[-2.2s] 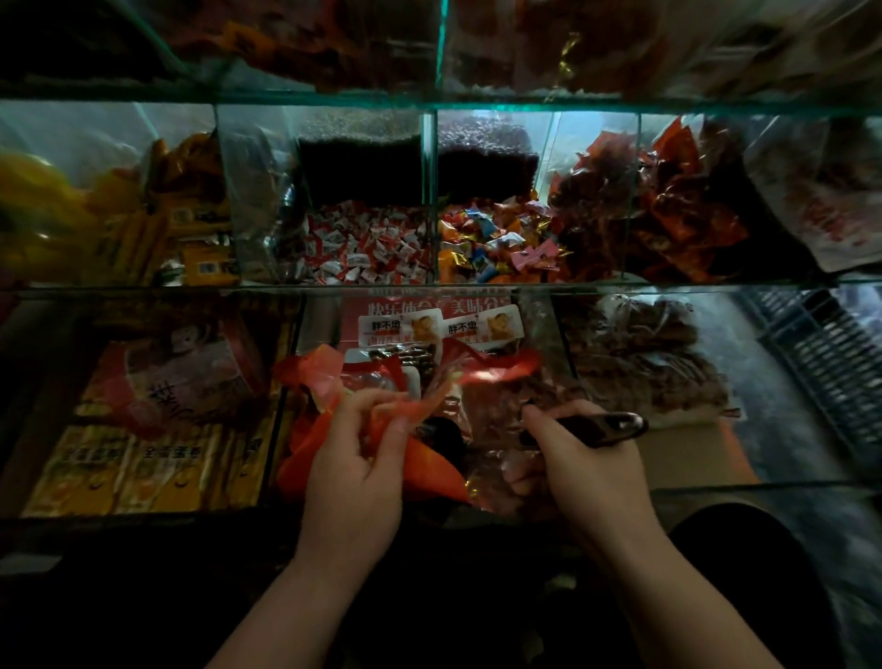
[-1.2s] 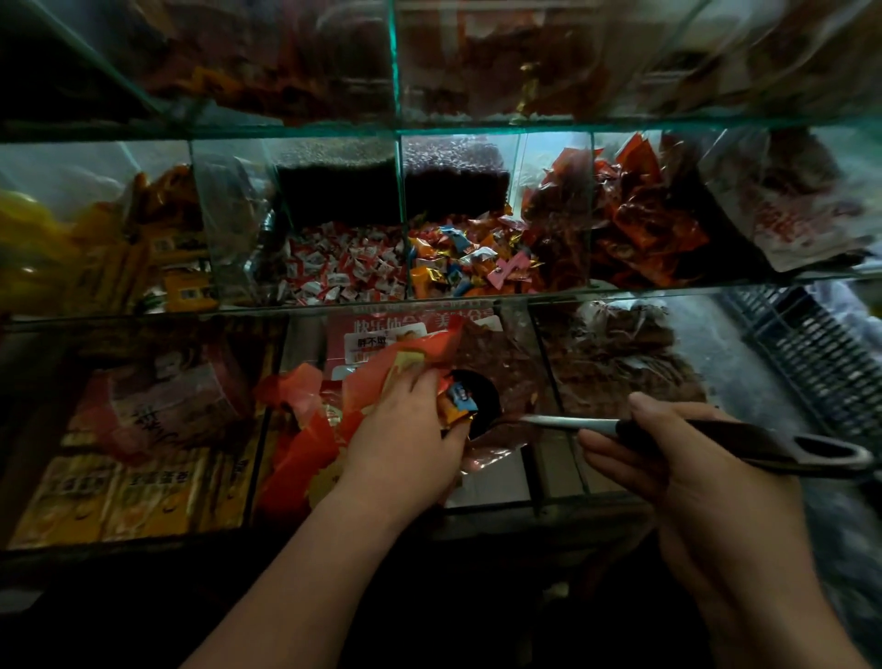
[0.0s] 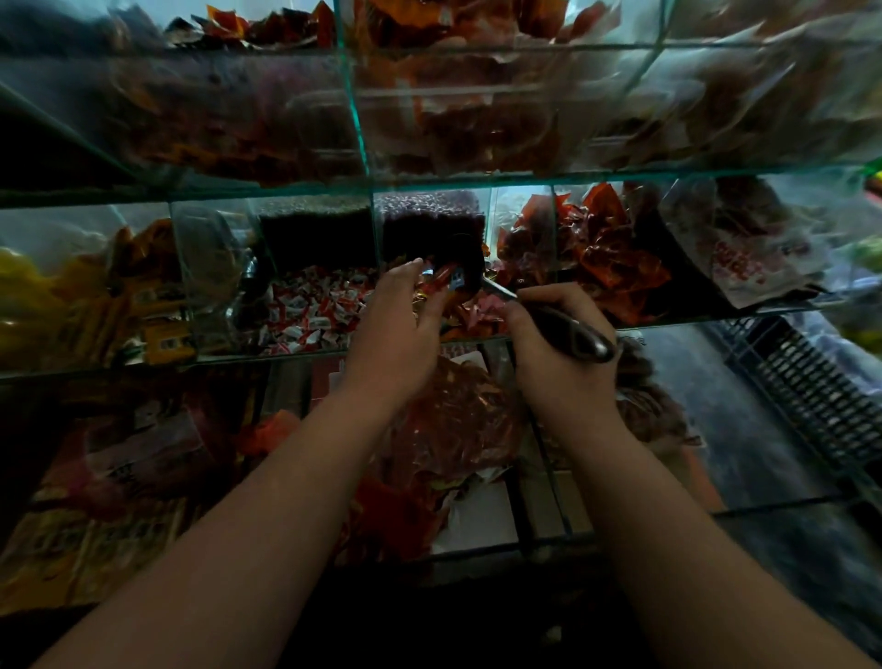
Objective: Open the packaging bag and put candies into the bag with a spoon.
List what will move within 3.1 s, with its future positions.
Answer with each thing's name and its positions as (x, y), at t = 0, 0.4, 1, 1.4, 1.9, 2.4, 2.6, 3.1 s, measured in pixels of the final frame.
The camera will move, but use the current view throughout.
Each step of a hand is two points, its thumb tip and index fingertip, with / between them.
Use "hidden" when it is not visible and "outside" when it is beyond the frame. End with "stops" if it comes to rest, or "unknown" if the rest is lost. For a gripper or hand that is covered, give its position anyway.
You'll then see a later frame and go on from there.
black ladle with steel shaft: (521, 302) (535, 314) (533, 483) (512, 478) (480, 500) (487, 503) (502, 503) (573, 489)
red candy bag with gold heart: (448, 428) (448, 428) (428, 445) (448, 469) (444, 497) (441, 504) (439, 498) (437, 483)
left hand: (440, 289)/(420, 258) (409, 297)/(419, 281) (434, 529)/(437, 525) (393, 567)/(383, 560) (389, 573)/(398, 559) (398, 562)/(403, 554) (396, 536)/(395, 552) (391, 495)/(369, 429)
right hand: (512, 300)/(517, 300) (537, 331)/(536, 320) (507, 492)/(509, 499) (490, 478)/(512, 467) (467, 489)/(471, 492) (470, 490)/(467, 503) (504, 476)/(495, 499) (604, 453)/(596, 482)

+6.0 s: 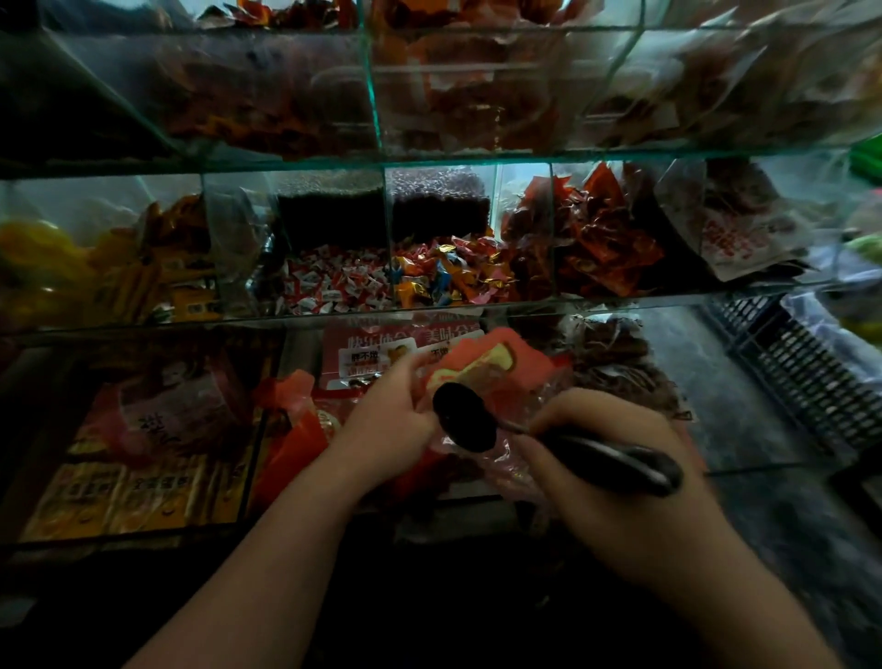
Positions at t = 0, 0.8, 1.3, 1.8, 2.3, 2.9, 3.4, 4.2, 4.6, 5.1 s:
black ladle with steel shaft: (551, 441) (461, 417) (452, 405) (491, 430) (532, 434) (595, 439) (581, 424) (623, 391) (554, 267) (521, 252)
red candy bag with gold heart: (489, 407) (467, 397) (470, 395) (475, 401) (470, 387) (482, 378) (463, 382) (454, 377) (454, 377) (428, 369)
left hand: (451, 405)/(437, 352) (393, 411)/(399, 373) (391, 404)/(399, 429) (419, 373)/(411, 401) (397, 342)/(404, 360) (548, 468)/(575, 457) (421, 375)/(403, 339) (448, 337)/(424, 291) (455, 252)/(432, 224) (426, 385)/(410, 352)
right hand: (518, 443)/(530, 444) (457, 427)/(448, 413) (444, 409)/(436, 407) (478, 419)/(476, 408) (554, 438)/(541, 431) (578, 413)/(561, 415) (608, 420)/(597, 416) (663, 388)/(655, 381) (576, 257)/(574, 255) (514, 247)/(514, 240)

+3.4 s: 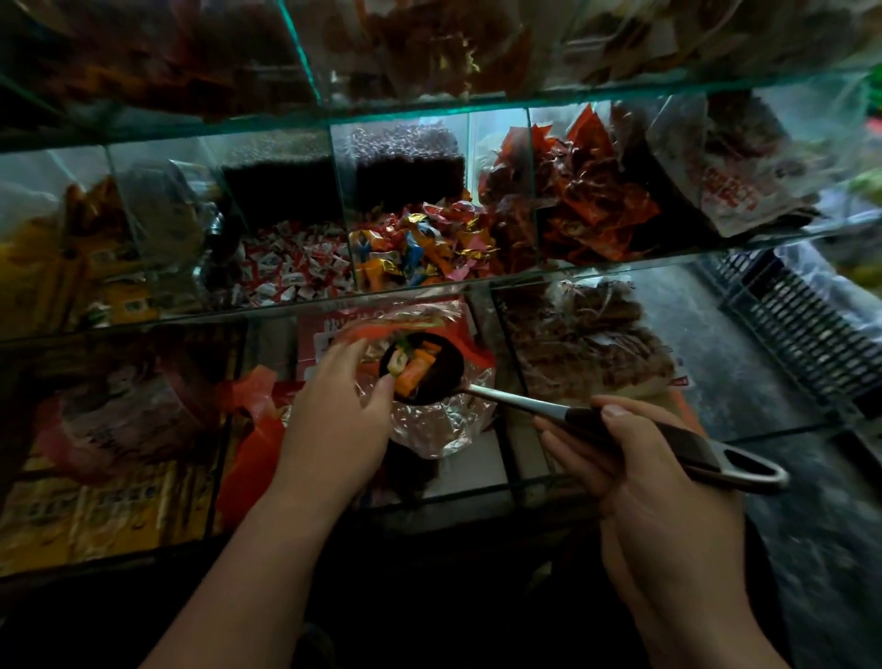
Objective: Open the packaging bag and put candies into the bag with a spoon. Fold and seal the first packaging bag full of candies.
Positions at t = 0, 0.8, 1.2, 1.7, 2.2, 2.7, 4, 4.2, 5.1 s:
black ladle with steel shaft: (572, 417) (618, 384) (532, 230) (491, 215) (455, 231) (447, 224) stops
red candy bag with gold heart: (427, 389) (406, 397) (406, 397) (381, 379) (383, 380) (361, 424) (352, 345) (322, 308) (380, 355)
left hand: (390, 369)/(368, 327) (414, 326)/(385, 272) (419, 223)/(391, 191) (397, 378)/(377, 342) (362, 401)/(359, 414) (304, 338)/(304, 365) (277, 392)/(281, 328) (247, 313)/(248, 318) (311, 331)/(310, 326)
right hand: (602, 409)/(590, 408) (666, 376)/(660, 377) (559, 221)/(556, 220) (485, 214)/(486, 205) (480, 260)/(519, 264) (452, 410)/(449, 383) (529, 349)/(532, 362) (543, 371)/(541, 317) (483, 314)/(517, 317)

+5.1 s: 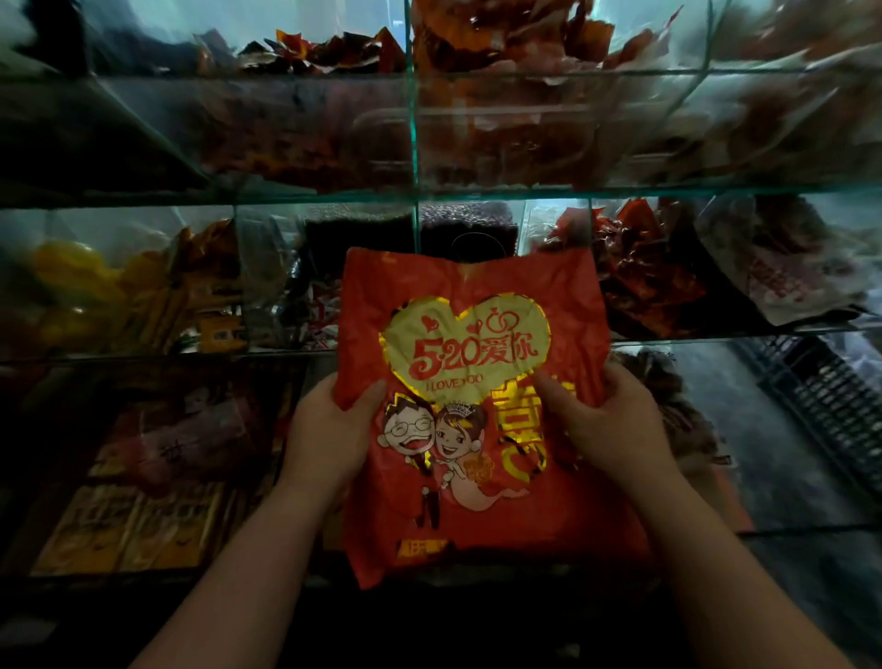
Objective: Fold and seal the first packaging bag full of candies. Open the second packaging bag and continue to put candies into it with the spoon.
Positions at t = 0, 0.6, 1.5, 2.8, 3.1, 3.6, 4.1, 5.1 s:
red candy bag with gold heart: (475, 414) (488, 442) (514, 494) (483, 508) (482, 542) (484, 517) (603, 456) (665, 481)
left hand: (381, 377)/(381, 373) (383, 422)/(390, 419) (319, 435)/(344, 445) (442, 506)/(441, 472) (425, 499)/(440, 481) (442, 479)/(405, 383) (497, 446)/(455, 388) (526, 466)/(528, 455)
right hand: (540, 377)/(569, 383) (580, 440)/(564, 420) (606, 423)/(574, 411) (504, 498)/(499, 456) (542, 534)/(516, 505) (556, 461)/(514, 421) (617, 450)/(631, 452) (557, 457)/(569, 429)

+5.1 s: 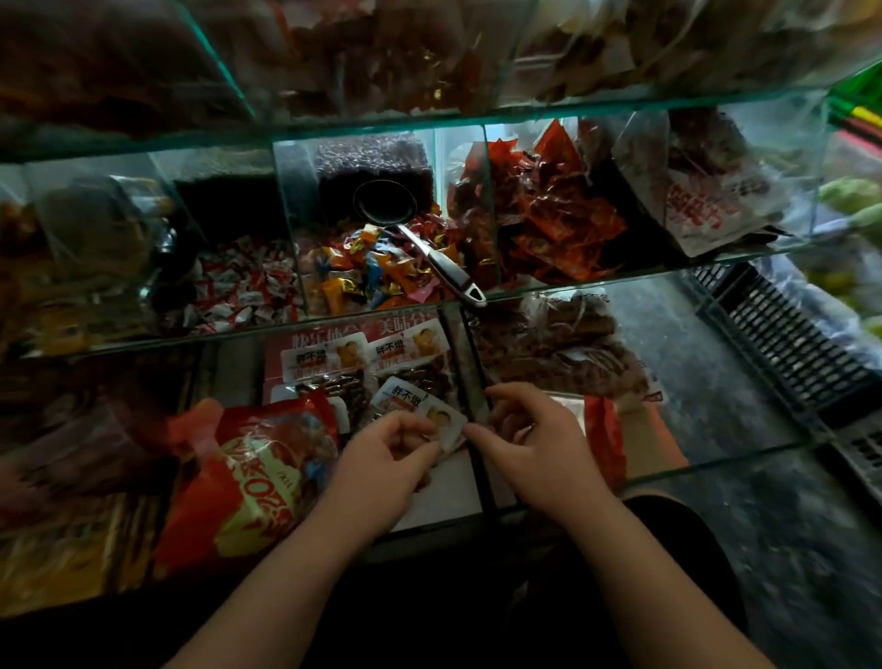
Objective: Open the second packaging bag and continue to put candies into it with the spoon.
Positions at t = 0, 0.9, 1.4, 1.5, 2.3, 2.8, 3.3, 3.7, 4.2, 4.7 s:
black ladle with steel shaft: (425, 248) (425, 248) (425, 248) (425, 248) (425, 248) (425, 248) (425, 248) (428, 229) (403, 235) (467, 329)
red candy bag with gold heart: (251, 480) (261, 474) (373, 460) (370, 458) (399, 468) (365, 467) (378, 472) (378, 469) (383, 475) (383, 475)
left hand: (437, 440)/(438, 428) (228, 460)/(170, 470) (305, 465)/(310, 475) (306, 463)/(309, 460) (304, 405)/(302, 439) (242, 433)/(237, 465) (284, 423)/(257, 434) (298, 384)/(279, 389) (304, 345)/(298, 361) (430, 280)/(444, 302)
right hand: (465, 428)/(480, 395) (250, 431)/(250, 472) (402, 411)/(440, 379) (395, 433)/(448, 390) (408, 559)/(371, 523) (441, 489)/(424, 494) (411, 326)/(482, 275) (434, 225)/(460, 212) (369, 217)/(366, 219) (418, 308)/(399, 317)

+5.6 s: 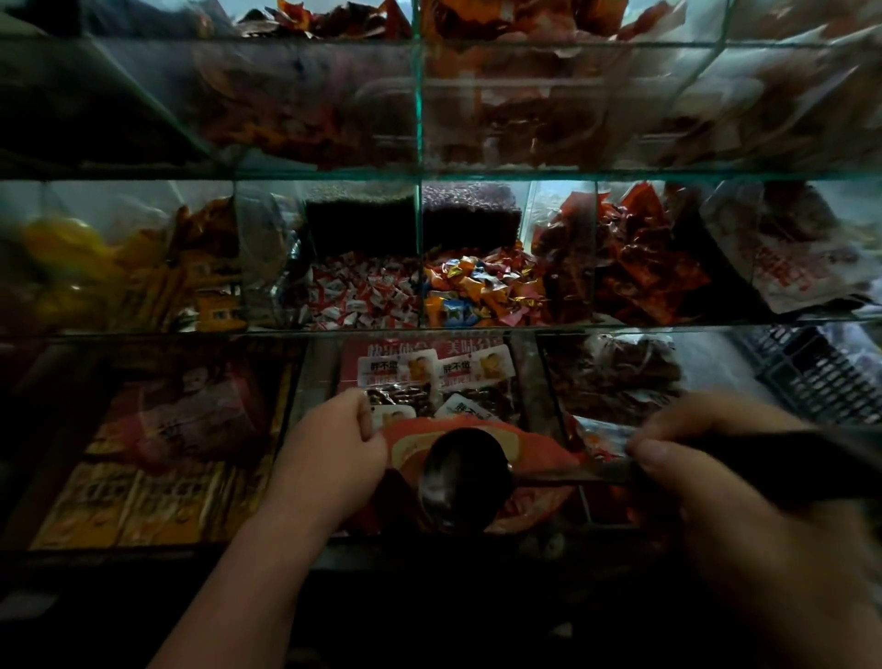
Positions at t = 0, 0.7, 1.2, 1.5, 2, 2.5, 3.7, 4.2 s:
black ladle with steel shaft: (634, 472) (511, 463) (510, 473) (514, 489) (538, 480) (596, 496) (626, 344) (582, 317)
red candy bag with gold heart: (475, 476) (469, 449) (458, 475) (463, 473) (453, 483) (476, 494) (469, 494) (469, 494)
left hand: (372, 429)/(361, 435) (408, 409)/(404, 434) (386, 478)/(364, 484) (404, 448)/(392, 472) (386, 439)/(367, 446) (455, 474)/(453, 473) (503, 288)/(494, 250) (455, 358)/(454, 337)
right hand: (596, 418)/(615, 474) (499, 471)/(490, 462) (482, 477)/(484, 478) (499, 488)/(494, 499) (543, 454)/(523, 458) (593, 480)/(596, 480) (632, 325)/(625, 323) (565, 329)/(563, 321)

